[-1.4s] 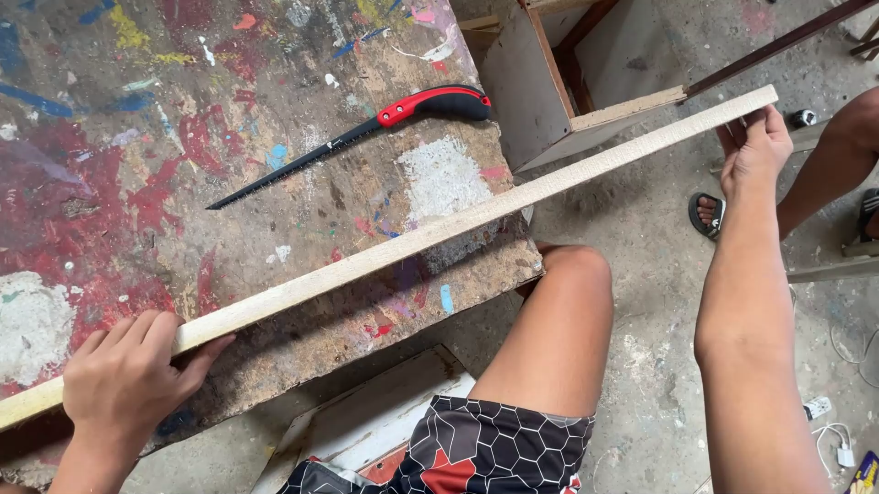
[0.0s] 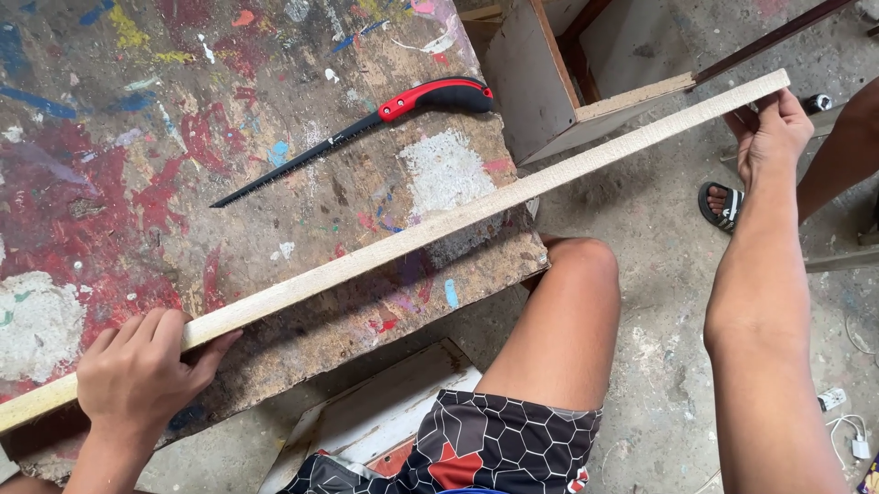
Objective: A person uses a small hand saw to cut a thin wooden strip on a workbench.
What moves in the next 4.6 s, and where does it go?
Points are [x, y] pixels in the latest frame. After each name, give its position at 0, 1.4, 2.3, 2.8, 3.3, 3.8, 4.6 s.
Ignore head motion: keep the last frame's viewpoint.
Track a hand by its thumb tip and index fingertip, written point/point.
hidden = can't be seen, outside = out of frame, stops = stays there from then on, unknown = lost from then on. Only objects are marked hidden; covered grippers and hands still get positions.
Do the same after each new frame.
thicker pale yellowish wooden strip: [398, 244] [359, 261] [334, 242] [334, 243] [352, 228] [335, 241] [463, 199]
left hand: [239, 332]/[167, 352] [234, 333]/[185, 340] [265, 304]/[228, 288] [204, 332]/[181, 312] [103, 385]/[30, 320] outside [23, 427]/[8, 415]
right hand: [766, 85]/[763, 76] [721, 73]/[701, 73] [337, 269]/[345, 241] [346, 265]/[329, 244] [342, 265]/[326, 244] [341, 263]/[333, 242] [507, 201]/[492, 179]

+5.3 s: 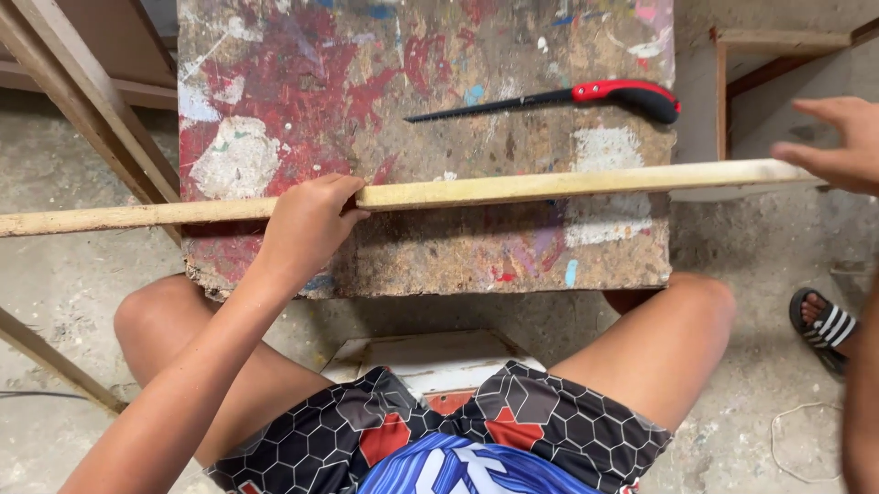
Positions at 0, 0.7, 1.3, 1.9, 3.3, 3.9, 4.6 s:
hand saw with red and black handle: [563, 95] [618, 7] [408, 230] [403, 241] [408, 244] [412, 240] [416, 266]
thicker pale yellowish wooden strip: [673, 176] [647, 175] stops
long thin rough wooden strip: [185, 213] [326, 203] [367, 196] stops
left hand: [361, 213]/[354, 206] [310, 215]/[311, 192] [351, 212]/[352, 189] stops
right hand: [767, 151]/[799, 98] [651, 64]/[694, 45] [433, 311]/[448, 277] [403, 311]/[412, 276] [404, 308]/[410, 299] [410, 307]/[416, 298] [412, 333]/[420, 328]

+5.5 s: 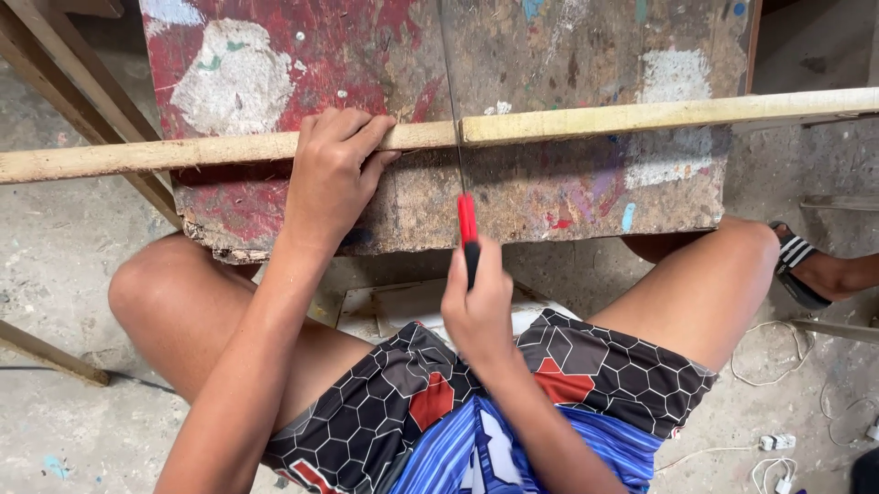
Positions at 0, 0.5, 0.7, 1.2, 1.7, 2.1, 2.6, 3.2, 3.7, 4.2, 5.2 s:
hand saw with red and black handle: [463, 185] [725, 125] [682, 65] outside outside outside outside [731, 104] [848, 145] [825, 172] [787, 83]
thicker pale yellowish wooden strip: [700, 113] [700, 113] [837, 90] outside outside outside outside stops
long thin rough wooden strip: [423, 136] [424, 131] [426, 132] [488, 129] [421, 132] [394, 131] [405, 130] [511, 122] [597, 135] [684, 92] [668, 75]
left hand: [396, 152]/[393, 123] [391, 148]/[390, 119] [393, 147]/[394, 117] [393, 144]/[388, 123] [390, 143]/[384, 117] [376, 131]/[374, 114] [385, 134]/[383, 114] [394, 143]/[393, 118] [410, 157]/[408, 137] [577, 98]/[581, 74] [685, 117]/[721, 84]
right hand: [457, 257]/[456, 250] [666, 181]/[691, 179] [689, 129]/[714, 70] outside unknown

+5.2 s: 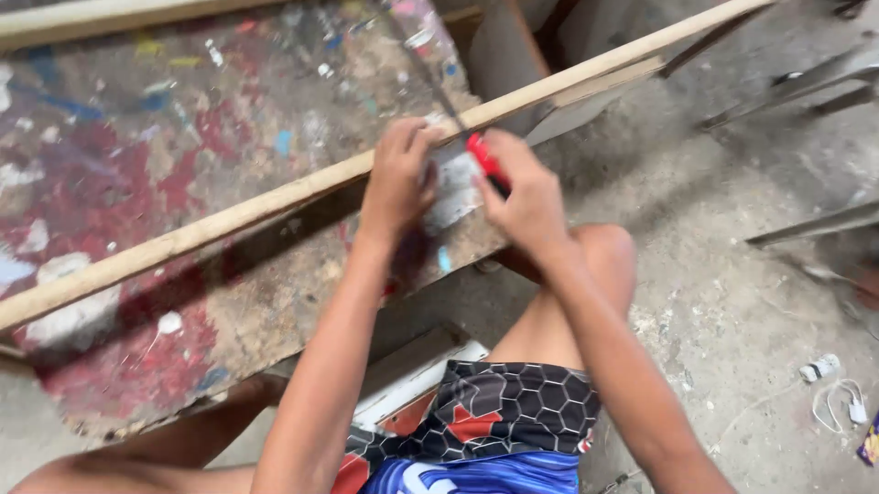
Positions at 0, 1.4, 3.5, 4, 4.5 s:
hand saw with red and black handle: [463, 129] [419, 108] [486, 123] [549, 101] [612, 79]
long thin rough wooden strip: [385, 156] [241, 222] [269, 247] [318, 239] [347, 203]
left hand: [432, 172]/[433, 143] [427, 354]/[426, 344] [50, 331]/outside [200, 269]/[97, 279] [187, 251]/[67, 270]
right hand: [469, 177]/[478, 153] [435, 139]/[439, 125] [510, 145]/[509, 130] unknown

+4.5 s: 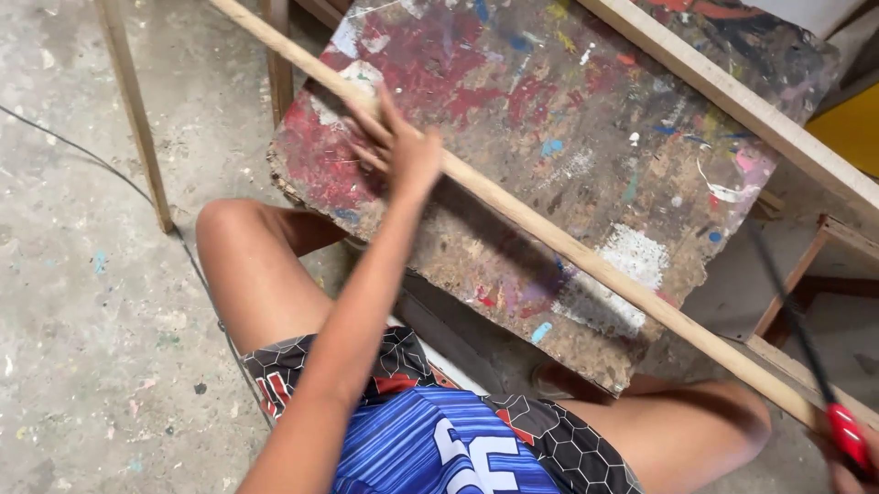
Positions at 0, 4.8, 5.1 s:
hand saw with red and black handle: [825, 391] outside outside
long thin rough wooden strip: [536, 225] [705, 327] [715, 331]
right hand: [823, 446]/[836, 410] outside/[875, 457] outside/[878, 457]

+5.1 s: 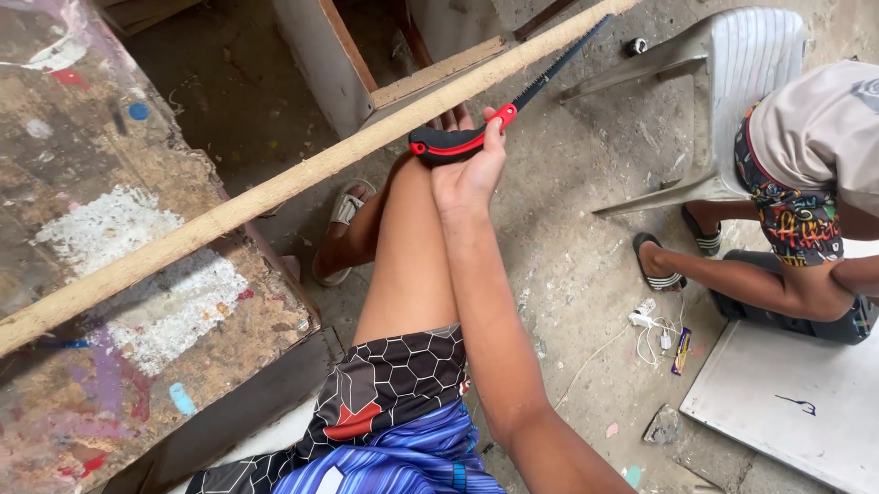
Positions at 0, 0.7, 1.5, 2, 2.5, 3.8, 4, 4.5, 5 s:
hand saw with red and black handle: [516, 106] [515, 114] [454, 142] hidden hidden [524, 109] [529, 106] [532, 96] [543, 84]
long thin rough wooden strip: [323, 165] [159, 252] outside outside hidden [243, 208] [264, 191] [399, 100] [376, 122]
right hand: [500, 119]/[490, 113] [502, 116]/[486, 119] [469, 106]/[450, 77] unknown

